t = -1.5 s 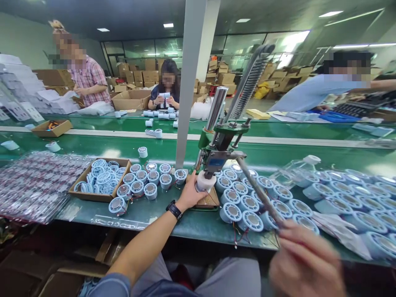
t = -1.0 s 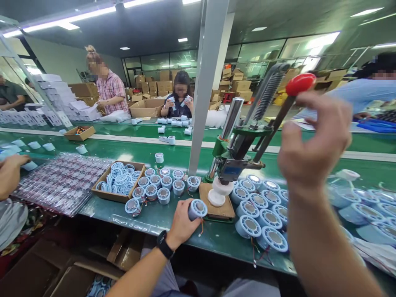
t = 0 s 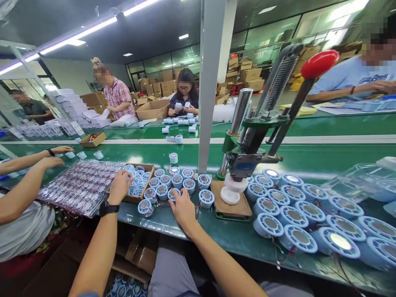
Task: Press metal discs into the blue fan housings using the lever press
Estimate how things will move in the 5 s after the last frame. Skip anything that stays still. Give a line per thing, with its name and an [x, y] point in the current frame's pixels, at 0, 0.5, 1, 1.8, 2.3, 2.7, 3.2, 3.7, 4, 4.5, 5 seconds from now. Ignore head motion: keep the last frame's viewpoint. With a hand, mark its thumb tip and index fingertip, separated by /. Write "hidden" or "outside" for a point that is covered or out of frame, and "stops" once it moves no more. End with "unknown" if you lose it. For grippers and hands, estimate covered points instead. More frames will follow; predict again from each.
press lever with red knob: [298, 101] [298, 101] [298, 101] [294, 108] [338, 205] [303, 105] [299, 102] stops
blue fan housing: [174, 196] [212, 233] [207, 226] [233, 189] [239, 194] [239, 194] [235, 194] [234, 194] [213, 222] [199, 209] [199, 209]
blue fan housing: [173, 158] [173, 158] [173, 158] [173, 158] [173, 158] [179, 179] [185, 203] [182, 206] [182, 206] [181, 204] [210, 234]
blue plastic ring cover: [129, 172] [185, 218] [205, 226] [227, 186] hidden hidden hidden hidden hidden hidden hidden
blue plastic ring cover: hidden hidden hidden hidden hidden hidden hidden hidden [130, 188] [159, 207] [177, 220]
left hand: [134, 178]/[132, 180] [184, 224]/[185, 210] [204, 235]/[202, 209] [235, 195]/[229, 180] [194, 167]/[191, 156] unknown
right hand: [173, 203]/[172, 193] [208, 240]/[205, 227] [204, 233]/[210, 211] [311, 48]/[292, 60] [362, 238]/[335, 230] [337, 54]/[321, 49] [227, 194]/[247, 180] [229, 191]/[249, 181] [212, 224]/[211, 211] [174, 217]/[172, 205] [208, 239]/[205, 227]

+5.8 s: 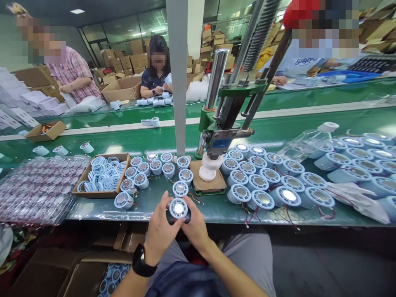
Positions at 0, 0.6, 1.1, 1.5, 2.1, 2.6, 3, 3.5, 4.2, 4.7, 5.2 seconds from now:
press lever with red knob: [277, 59] [277, 59] [263, 75] [329, 124] [278, 74] [272, 64] stops
blue fan housing: [178, 210] [179, 209] [199, 168] [208, 169] [209, 170] [157, 192] [157, 186] stops
blue fan housing: hidden hidden hidden hidden hidden [180, 162] [181, 164] [181, 171] [217, 207] [217, 208] [187, 209]
blue plastic ring cover: [178, 208] [179, 208] [199, 167] hidden hidden hidden hidden hidden hidden hidden hidden
blue plastic ring cover: hidden hidden hidden hidden hidden hidden [94, 168] [92, 165] [181, 196] [181, 206] [187, 207]
left hand: [176, 214]/[164, 191] [181, 215]/[177, 199] [206, 175]/[201, 161] [215, 176]/[208, 154] [216, 178]/[199, 153] [161, 200]/[156, 185] [97, 164]/[96, 163] [98, 165]/[102, 164] [179, 201]/[181, 189] [182, 214]/[178, 190] [187, 215]/[185, 190]
right hand: [179, 214]/[182, 197] [201, 202]/[191, 181] outside/[268, 15] [364, 116]/[357, 96] outside [172, 177]/[167, 168] [163, 174]/[165, 165] [177, 180]/[173, 165] [228, 220]/[214, 216] [211, 211]/[214, 197] [186, 215]/[191, 194]

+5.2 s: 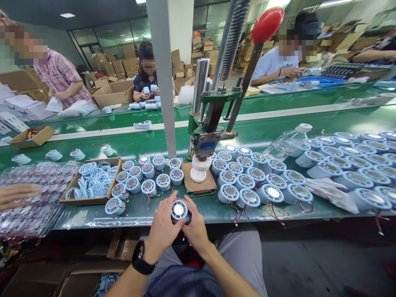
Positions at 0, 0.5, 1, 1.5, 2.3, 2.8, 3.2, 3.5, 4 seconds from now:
press lever with red knob: [249, 73] [249, 73] [244, 80] [242, 83] [252, 178] [246, 83] [242, 81] [245, 79] [245, 79]
blue fan housing: [179, 211] [180, 211] [192, 169] [203, 172] [199, 173] [198, 176] [175, 195] [163, 191] [167, 187]
blue plastic ring cover: [179, 210] [180, 210] [192, 166] hidden hidden hidden hidden hidden hidden
left hand: [179, 217]/[177, 193] [184, 215]/[179, 198] [199, 172]/[194, 161] [212, 175]/[204, 161] [205, 179]/[192, 158] [203, 185]/[195, 169] [178, 203]/[176, 187] [114, 172]/[119, 166] [85, 167]/[86, 166]
right hand: [179, 217]/[183, 196] [200, 197]/[191, 176] outside/[242, 26] outside/[233, 33] [288, 236]/[275, 230] [262, 17]/[243, 29] [240, 78]/[248, 24] [166, 199]/[157, 194] [153, 205]/[141, 192]

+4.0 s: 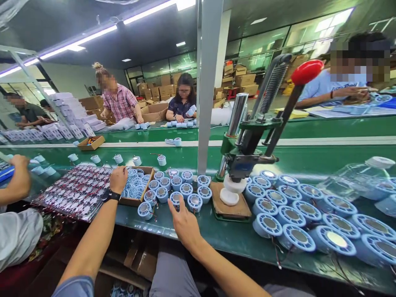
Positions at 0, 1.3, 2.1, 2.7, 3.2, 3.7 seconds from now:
blue fan housing: hidden [172, 172] [227, 226] [246, 238] [215, 227] [215, 227]
blue plastic ring cover: [127, 172] [187, 222] [188, 232] [212, 226] [215, 225] [215, 225]
left hand: [127, 169]/[128, 169] [188, 227]/[188, 215] [195, 236]/[188, 217] [210, 236]/[216, 215] [218, 235]/[208, 202] [218, 231]/[207, 205]
right hand: [180, 217]/[169, 201] [167, 175]/[169, 171] [231, 232]/[218, 220] [244, 247]/[238, 232] [218, 235]/[225, 217] [220, 235]/[222, 214]

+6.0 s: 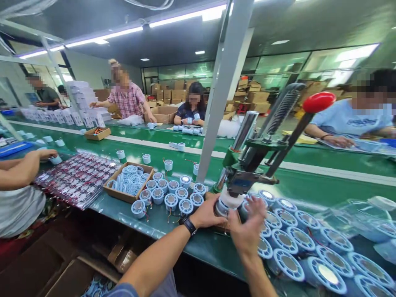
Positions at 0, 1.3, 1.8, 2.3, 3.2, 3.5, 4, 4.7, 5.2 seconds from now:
blue fan housing: [224, 206] [179, 219] stops
blue fan housing: hidden [211, 168] [245, 173] [290, 180] [225, 247] [225, 247] [220, 244] [232, 256] [211, 249]
blue plastic ring cover: hidden hidden hidden [129, 180] hidden hidden hidden [202, 247] [211, 247]
left hand: [229, 221]/[226, 193] [186, 241]/[188, 238] [186, 230]/[189, 219] [130, 183]/[131, 182] [171, 192]/[173, 193] [166, 199]/[169, 199] [170, 204]/[174, 203] [197, 254]/[203, 250] [207, 259]/[211, 224]
right hand: [236, 203]/[262, 191] [285, 217]/[278, 206] unknown

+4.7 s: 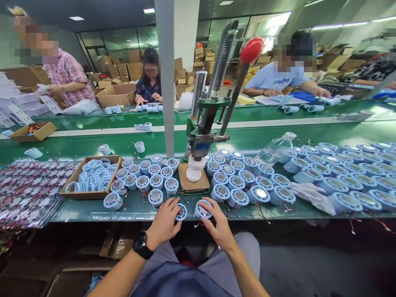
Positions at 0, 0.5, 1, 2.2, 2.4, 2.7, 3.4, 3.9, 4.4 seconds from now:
press lever with red knob: [237, 89] [237, 89] [237, 89] [253, 109] [233, 179] [255, 116] [218, 91] stops
blue fan housing: [203, 210] [187, 211] [184, 209] [194, 170] [195, 172] [196, 170] [135, 199] [136, 191] [136, 191]
blue fan housing: [140, 147] [140, 147] [140, 147] [140, 147] [140, 147] [140, 147] [140, 147] [159, 147] [186, 203]
left hand: [177, 219]/[181, 214] [184, 221]/[184, 191] [183, 219]/[183, 190] [202, 178]/[196, 160] [202, 178]/[194, 158] [202, 175]/[191, 155] [134, 203]/[133, 189] [86, 181]/[98, 173] unknown
right hand: [202, 216]/[197, 203] [191, 220]/[189, 197] [186, 218]/[185, 195] [284, 82]/[262, 85] [255, 216]/[241, 211] [291, 77]/[264, 76] [141, 154]/[137, 151] [150, 146]/[154, 142] [191, 209]/[174, 202]

